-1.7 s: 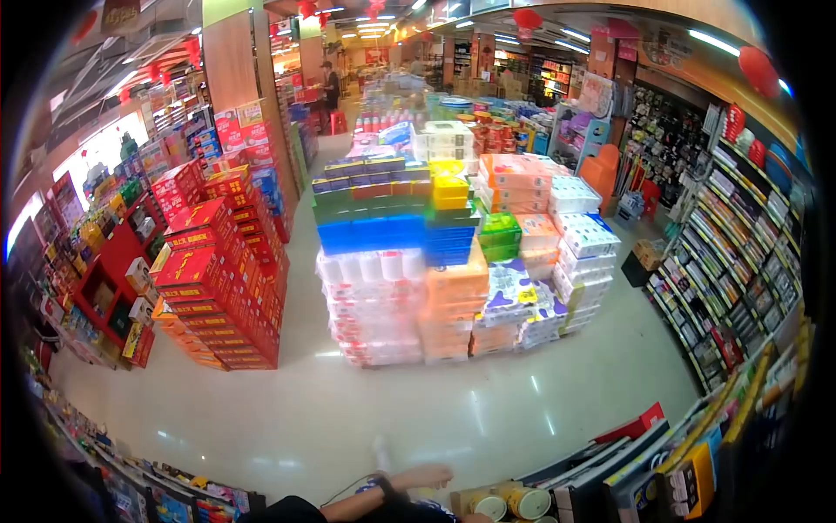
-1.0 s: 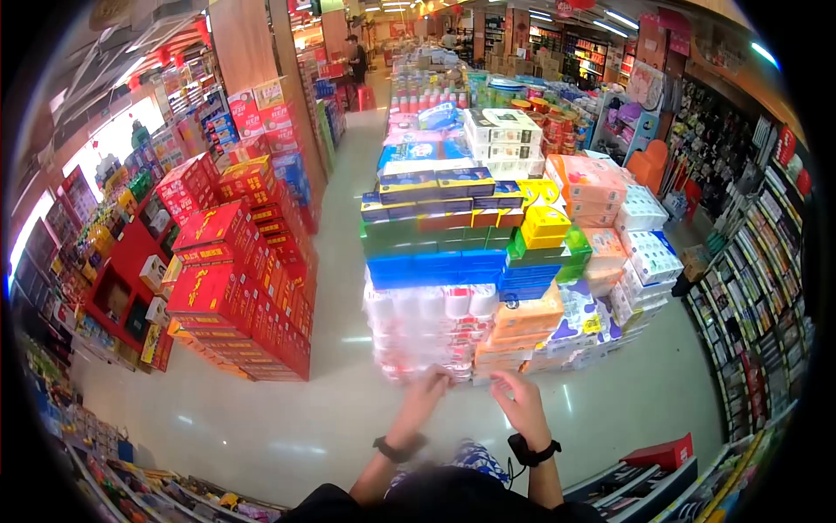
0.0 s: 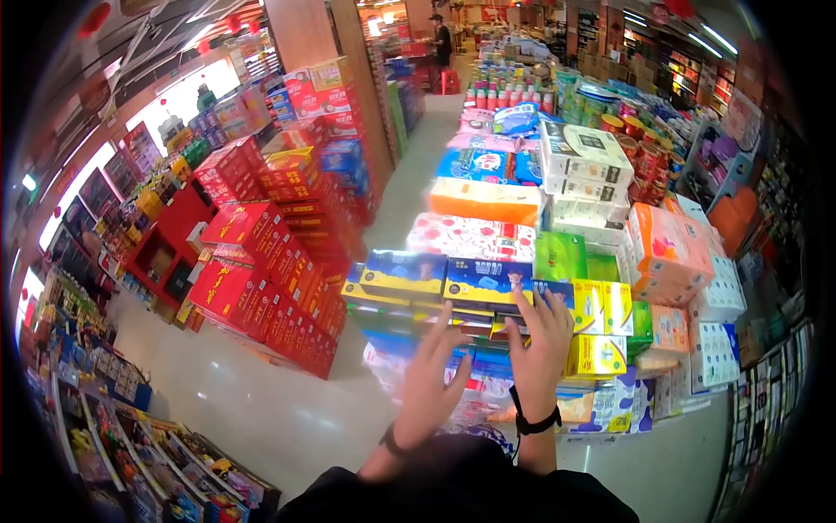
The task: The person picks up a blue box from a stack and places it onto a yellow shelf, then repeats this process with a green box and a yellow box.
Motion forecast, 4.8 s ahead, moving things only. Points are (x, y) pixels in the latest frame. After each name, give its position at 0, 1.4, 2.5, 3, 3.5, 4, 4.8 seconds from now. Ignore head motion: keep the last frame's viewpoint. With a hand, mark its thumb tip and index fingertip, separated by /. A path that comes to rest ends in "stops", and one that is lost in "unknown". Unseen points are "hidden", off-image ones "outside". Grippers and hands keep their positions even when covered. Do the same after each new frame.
blue and yellow box: (489, 282) (230, 512) hidden hidden hidden hidden hidden
left hand: (463, 357)/(466, 341) outside unknown
right hand: (516, 321)/(521, 288) (245, 517)/(222, 505) unknown

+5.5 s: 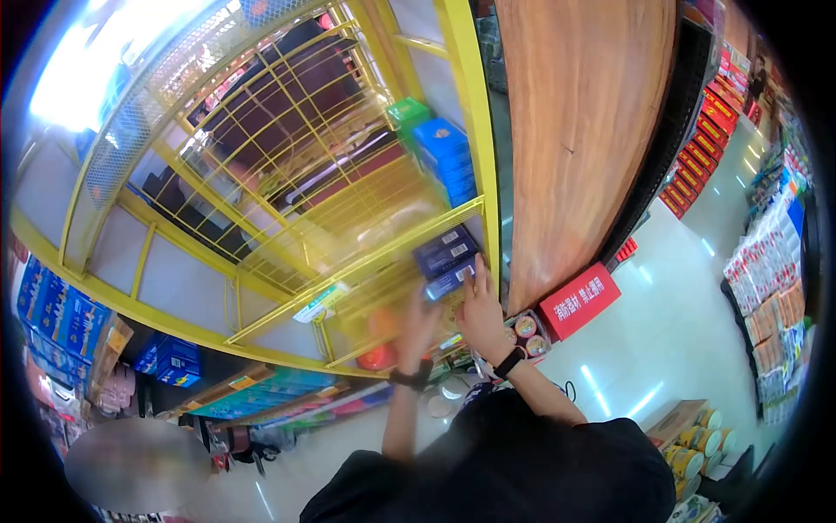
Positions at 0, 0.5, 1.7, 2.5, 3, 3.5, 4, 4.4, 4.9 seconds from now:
left hand: (437, 304)/(423, 279) (441, 303)/(425, 282) (448, 320)/(434, 305) (703, 337)/(702, 335) (741, 307)/(740, 308) (769, 267)/(767, 272) (788, 246)/(787, 251) (797, 235)/(797, 238) unknown
right hand: (464, 305)/(471, 268) (464, 314)/(464, 278) (502, 328)/(495, 294) (717, 345)/(714, 339) (754, 301)/(751, 300) (771, 266)/(770, 266) (794, 249)/(793, 248) (802, 240)/(802, 238) unknown

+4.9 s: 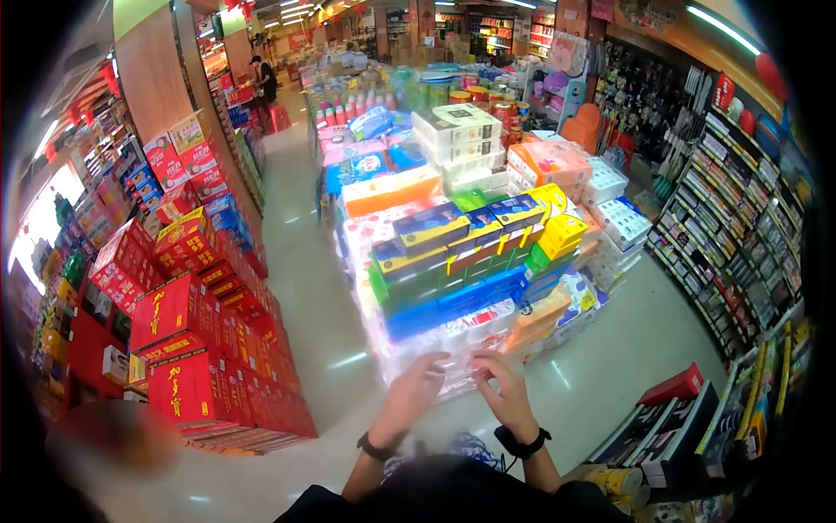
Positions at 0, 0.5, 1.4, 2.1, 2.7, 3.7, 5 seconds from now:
blue and yellow box: (431, 226) (431, 226) (416, 328) outside hidden hidden hidden
left hand: (442, 381)/(446, 358) (415, 284)/(402, 257) (431, 364)/(392, 362) outside unknown
right hand: (479, 378)/(474, 362) (479, 260)/(478, 232) (483, 309)/(458, 288) outside unknown

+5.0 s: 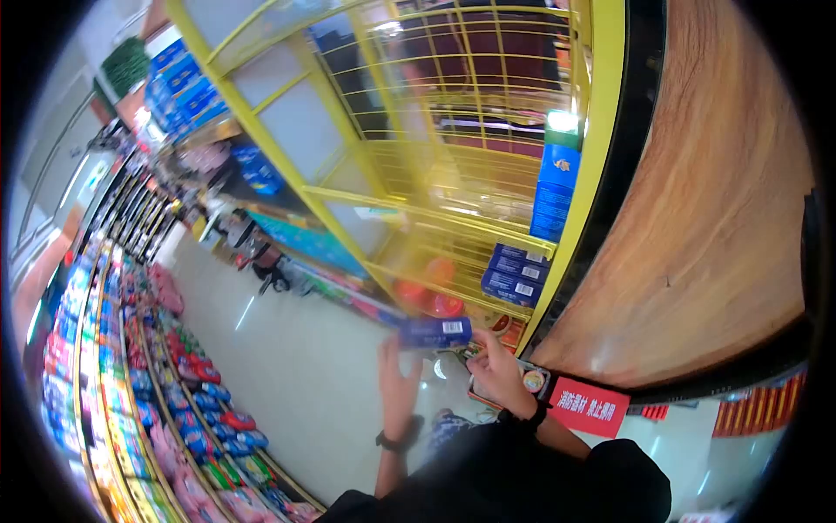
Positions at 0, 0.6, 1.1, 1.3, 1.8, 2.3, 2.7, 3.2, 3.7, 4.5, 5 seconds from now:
blue and yellow box: (435, 332) hidden hidden hidden hidden hidden (475, 245) hidden hidden hidden hidden
left hand: (418, 361)/(398, 332) (443, 253)/(441, 236) (446, 240)/(450, 242) (439, 232)/(445, 236) (440, 235)/(447, 231) (432, 260)/(440, 251) (516, 397)/(522, 402) outside outside unknown
right hand: (470, 364)/(476, 331) (464, 263)/(476, 250) (465, 261)/(474, 253) (461, 262)/(471, 248) (457, 263)/(467, 252) (444, 350)/(455, 337) (491, 418)/(501, 410) outside unknown

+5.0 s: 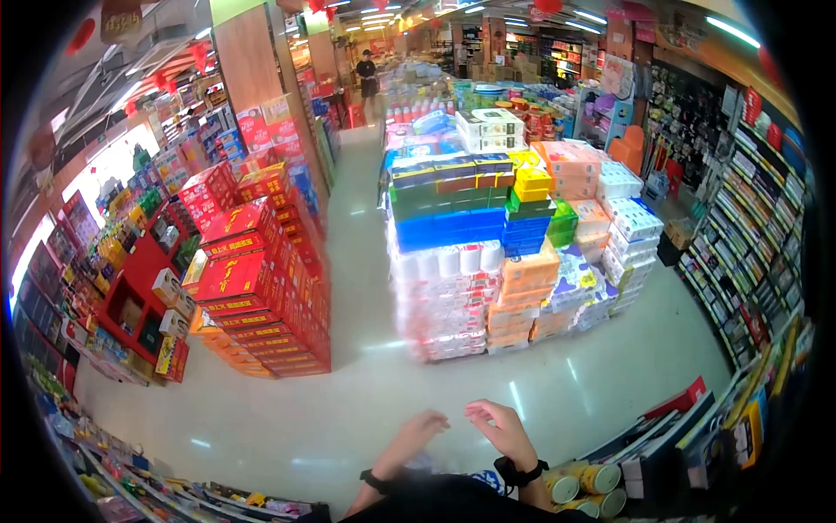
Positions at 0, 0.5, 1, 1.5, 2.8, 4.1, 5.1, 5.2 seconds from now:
blue and yellow box: (414, 174) (414, 174) (414, 174) (414, 174) (367, 218) outside hidden hidden
left hand: (440, 424)/(445, 421) (421, 306)/(426, 303) (397, 247)/(399, 241) (388, 199)/(383, 189) (365, 242)/(355, 239) outside unknown
right hand: (472, 418)/(467, 408) (453, 308)/(450, 303) (437, 238)/(433, 228) (441, 188)/(437, 181) (404, 215)/(391, 191) outside unknown

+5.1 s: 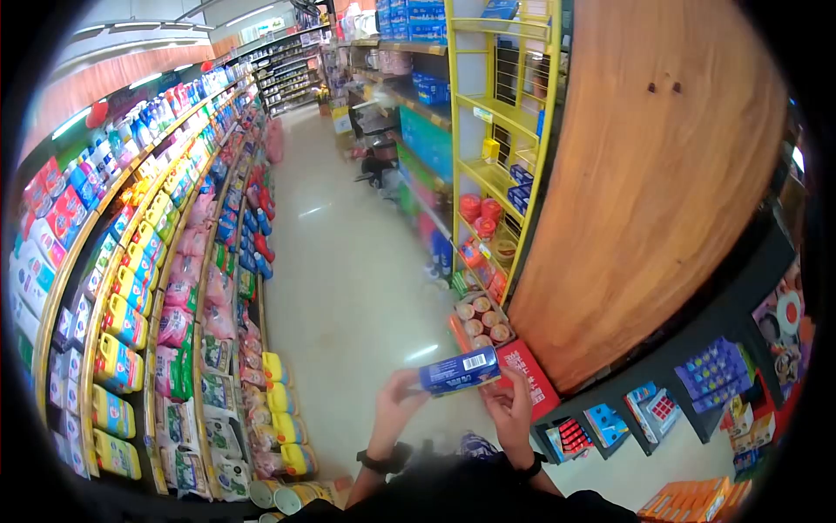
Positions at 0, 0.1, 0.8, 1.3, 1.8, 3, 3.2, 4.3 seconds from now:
blue and yellow box: (460, 371) (448, 355) (435, 217) (466, 182) (489, 155) hidden hidden hidden
left hand: (428, 395)/(422, 375) (420, 379)/(414, 359) (415, 244)/(410, 232) (444, 197)/(444, 188) (469, 162)/(473, 159) (496, 176)/(501, 176) (494, 179)/(500, 173) (427, 415)/(433, 426)
right hand: (490, 399)/(501, 371) (480, 381)/(490, 354) (459, 243)/(464, 226) (479, 209)/(489, 197) (483, 183)/(503, 174) (492, 184)/(501, 187) (485, 175)/(495, 174) (403, 429)/(410, 436)

